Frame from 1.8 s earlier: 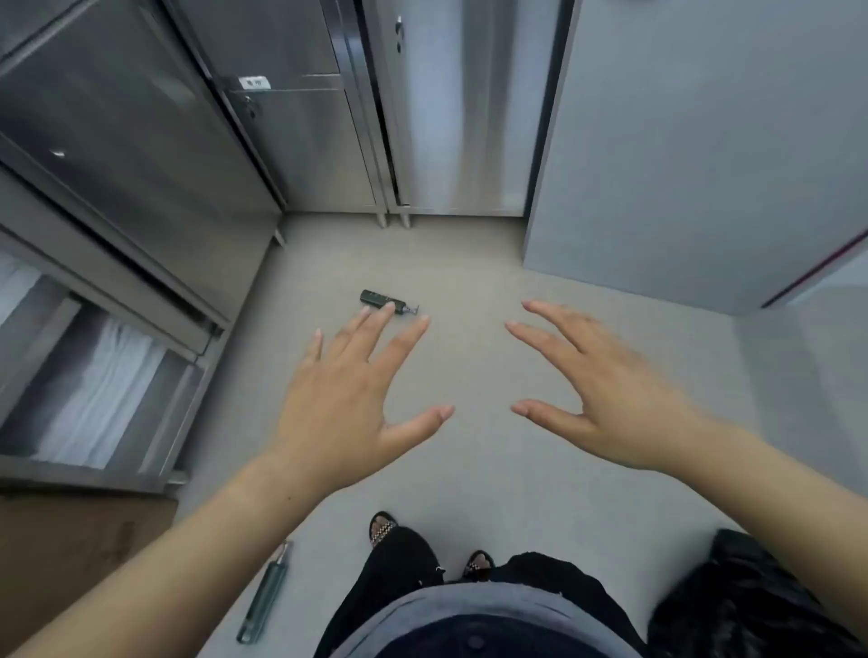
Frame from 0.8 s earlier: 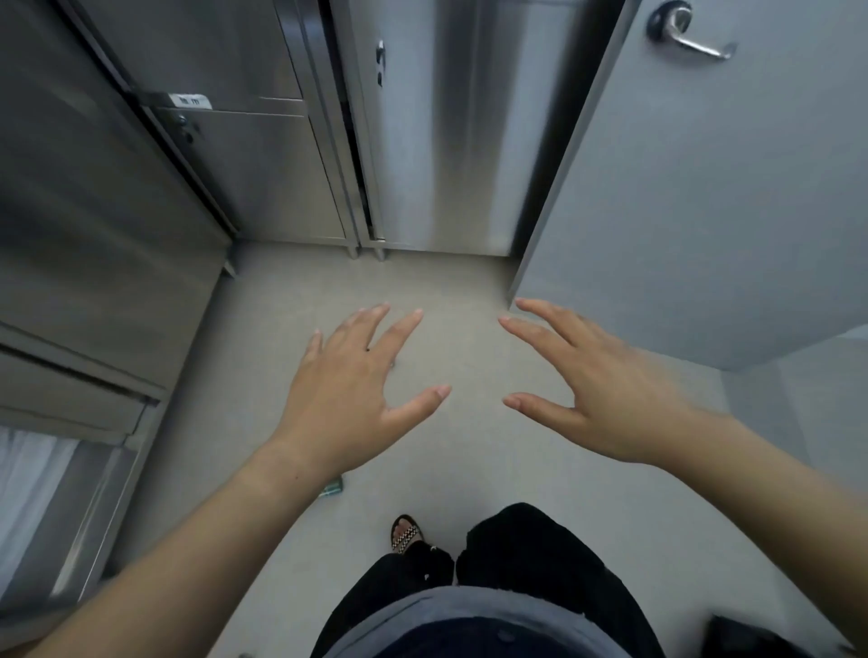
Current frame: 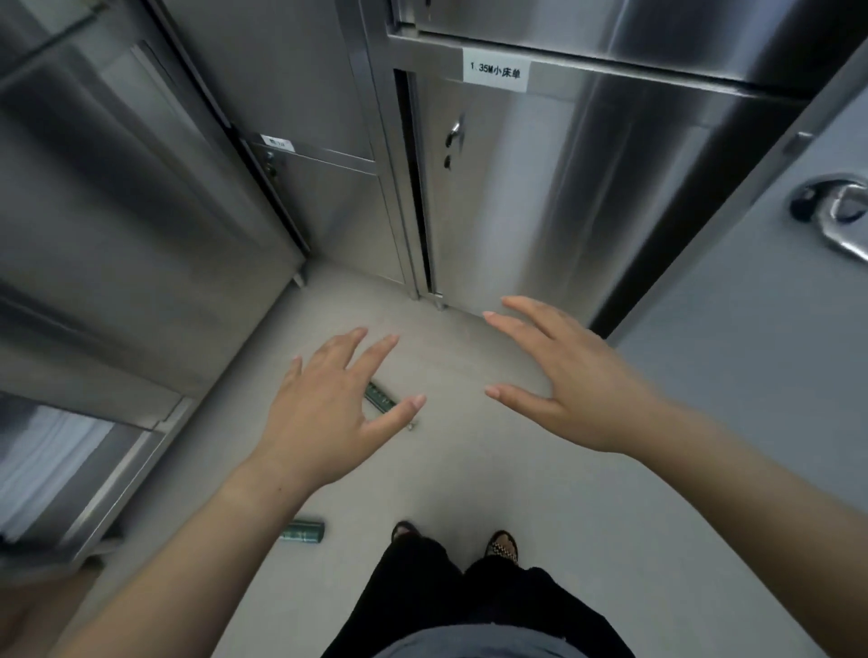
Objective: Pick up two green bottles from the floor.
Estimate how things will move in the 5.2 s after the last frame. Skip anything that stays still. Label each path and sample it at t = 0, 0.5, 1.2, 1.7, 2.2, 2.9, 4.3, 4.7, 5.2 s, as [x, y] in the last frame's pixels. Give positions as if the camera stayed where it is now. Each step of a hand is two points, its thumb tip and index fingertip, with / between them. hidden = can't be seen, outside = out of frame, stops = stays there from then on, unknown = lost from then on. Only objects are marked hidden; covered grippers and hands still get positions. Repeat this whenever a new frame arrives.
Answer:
green pump bottle: [382, 400] [382, 400] [382, 400] [382, 400] [382, 400] [375, 395] [363, 417] [342, 444] [346, 443]
left hand: [417, 396]/[395, 331] [306, 277]/[283, 245] [210, 252]/[177, 260] [279, 350]/[259, 353] [340, 411]/[325, 410] [363, 436]/[346, 428] [337, 460]/[321, 461] [303, 509]/[287, 516] [309, 512]/[282, 524]
right hand: [487, 386]/[486, 311] [365, 244]/[363, 199] [261, 221]/[242, 209] [299, 323]/[284, 315] [354, 389]/[342, 382] [367, 390]/[364, 378] [355, 423]/[337, 411] [335, 452]/[315, 442] [338, 452]/[318, 442]

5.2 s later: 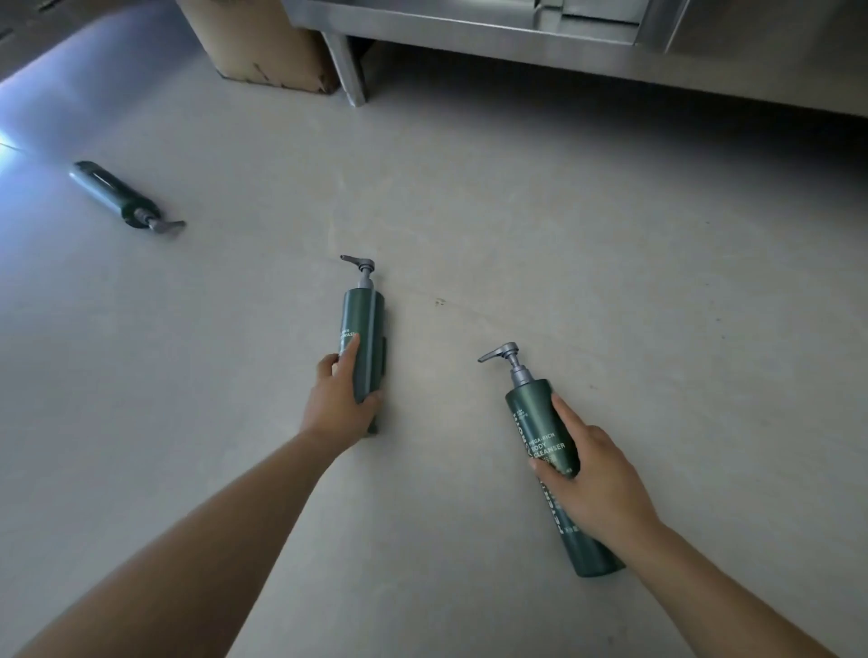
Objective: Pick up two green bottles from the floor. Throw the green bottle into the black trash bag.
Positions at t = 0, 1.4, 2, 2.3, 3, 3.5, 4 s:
green pump bottle: [560, 472] outside hidden hidden hidden hidden hidden
green pump bottle: [359, 353] [644, 493] hidden hidden hidden hidden hidden
left hand: [377, 391]/[351, 333] [673, 474]/[591, 320] unknown
right hand: [532, 454]/[557, 387] outside unknown

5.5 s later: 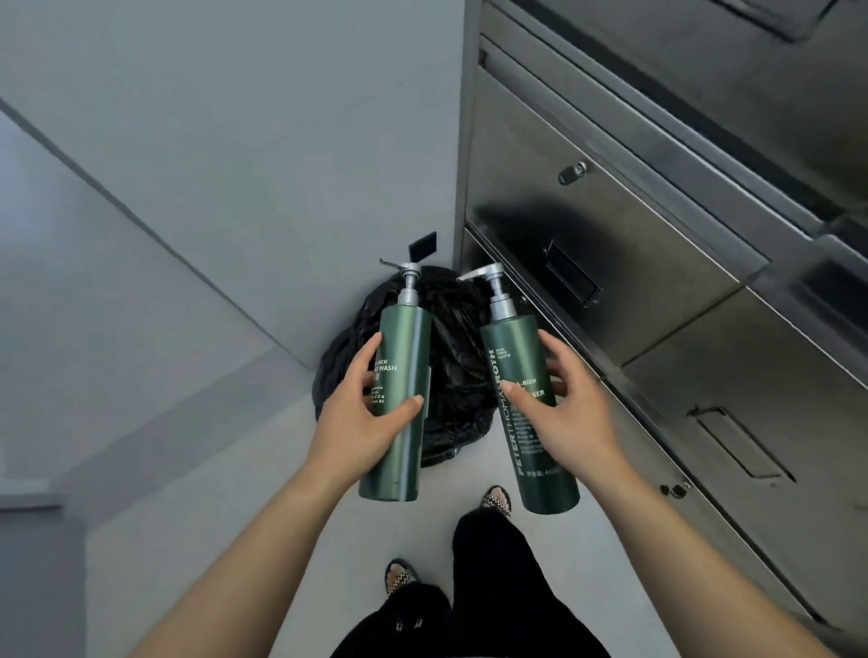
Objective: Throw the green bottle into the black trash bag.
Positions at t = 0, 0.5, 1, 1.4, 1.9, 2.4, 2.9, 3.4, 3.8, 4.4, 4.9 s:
green pump bottle: [528, 407] [466, 323] [468, 395] [469, 401] [463, 422] [457, 419] [457, 416] [444, 415] [432, 405] [416, 391] hidden
green pump bottle: [397, 397] [377, 326] [391, 371] [426, 368] [423, 375] [413, 370] [415, 382] stops
left hand: [422, 397]/[382, 328] [384, 308]/[365, 251] [405, 364]/[399, 324] [436, 377]/[432, 345] [428, 391]/[428, 366] [415, 389]/[416, 364] [420, 371]/[426, 353] [392, 372]/[388, 348] [389, 373]/[384, 348] [401, 371]/[398, 347] [472, 408]/[481, 385]
right hand: [502, 387]/[533, 329] [453, 304]/[489, 266] [466, 377]/[492, 359] [466, 386]/[487, 374] [463, 407]/[480, 398] [454, 405]/[473, 395] [454, 401]/[471, 392] [441, 401]/[458, 389] [429, 391]/[451, 378] [423, 381]/[444, 367] [480, 438]/[500, 424]

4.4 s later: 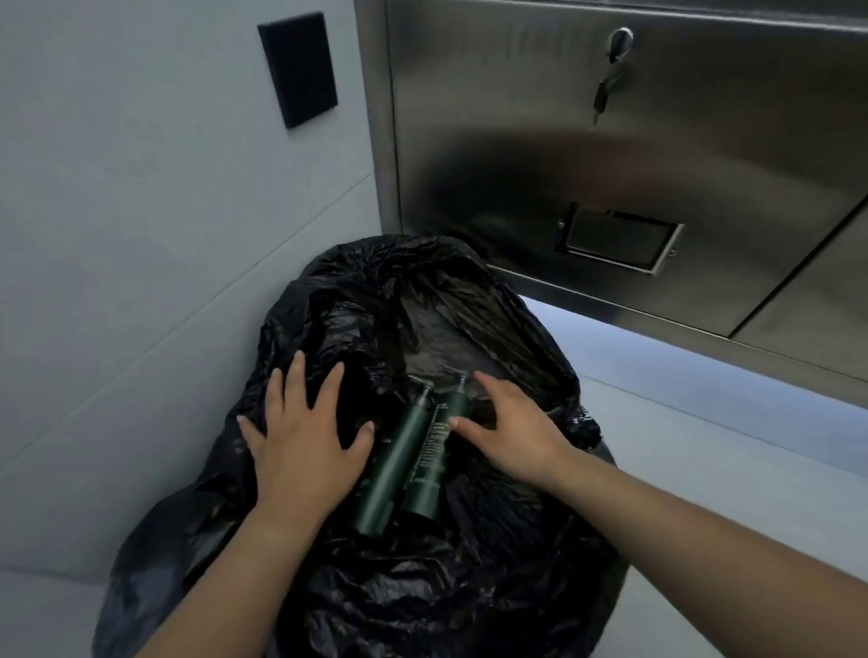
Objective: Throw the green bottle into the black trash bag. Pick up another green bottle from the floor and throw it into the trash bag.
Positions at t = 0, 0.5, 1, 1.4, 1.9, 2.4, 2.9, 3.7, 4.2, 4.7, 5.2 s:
left hand: [372, 423]/[338, 361] [610, 416]/[588, 353] outside outside outside outside outside outside outside outside outside
right hand: [446, 416]/[473, 363] [706, 477]/[709, 413] outside outside outside outside outside outside outside outside outside

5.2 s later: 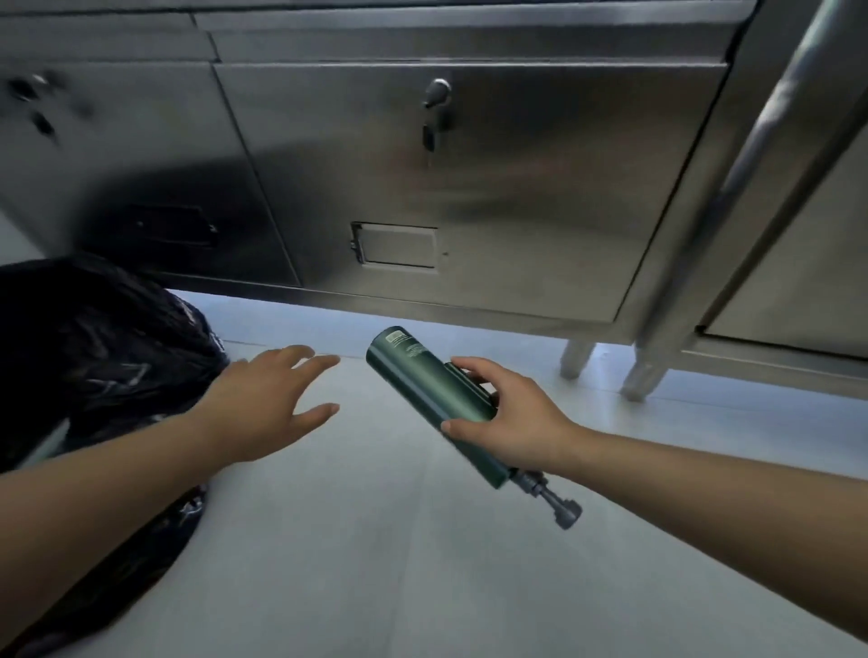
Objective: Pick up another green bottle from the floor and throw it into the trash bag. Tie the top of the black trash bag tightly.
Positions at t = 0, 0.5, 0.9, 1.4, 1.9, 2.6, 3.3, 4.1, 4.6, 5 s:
green pump bottle: [449, 410] [158, 404] outside [10, 343] [74, 320] [60, 314] [30, 341] outside stops
black trash bag: [95, 407] [95, 407] [95, 407] [95, 407] [95, 407] [95, 407] [18, 472] [30, 469] [13, 459] outside
left hand: [337, 403]/[337, 350] [67, 417]/[72, 370] outside outside [0, 378]/outside [64, 396]/[68, 381] [56, 449]/[63, 439] [61, 409]/[55, 391] [73, 401]/[63, 402] [3, 344]/outside
right hand: [439, 423]/[444, 356] [176, 413]/[203, 353] [20, 413]/[61, 352] [10, 349]/[43, 308] [69, 333]/[85, 299] [98, 325]/[123, 289] [47, 349]/[81, 324] [93, 376]/[107, 362] [95, 368]/[105, 357] [12, 349]/[19, 334]

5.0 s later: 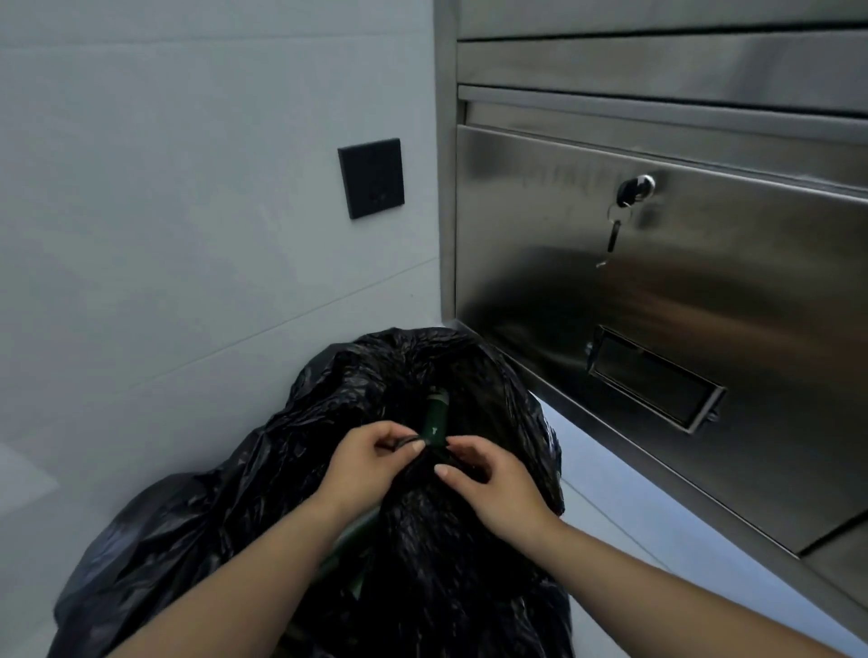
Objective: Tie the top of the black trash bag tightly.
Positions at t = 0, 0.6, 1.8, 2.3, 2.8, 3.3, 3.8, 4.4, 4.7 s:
black trash bag: [373, 516] [344, 520] [355, 508] [365, 518] [371, 510] [398, 529] [421, 570] [421, 588] [398, 595]
left hand: [422, 446]/[422, 444] [385, 430]/[382, 426] [371, 410]/[372, 409] [369, 445]/[367, 430] [383, 418]/[368, 378] [405, 423]/[409, 409] [472, 439]/[480, 434] [454, 440]/[470, 448] [321, 525]/[326, 530]
right hand: [435, 470]/[439, 442] [332, 496]/[360, 444] [387, 456]/[386, 424] [444, 455]/[442, 436] [462, 444]/[460, 428] [526, 470]/[520, 455] [599, 490]/[595, 466] [698, 445]/[689, 413] [678, 502]/[669, 468]

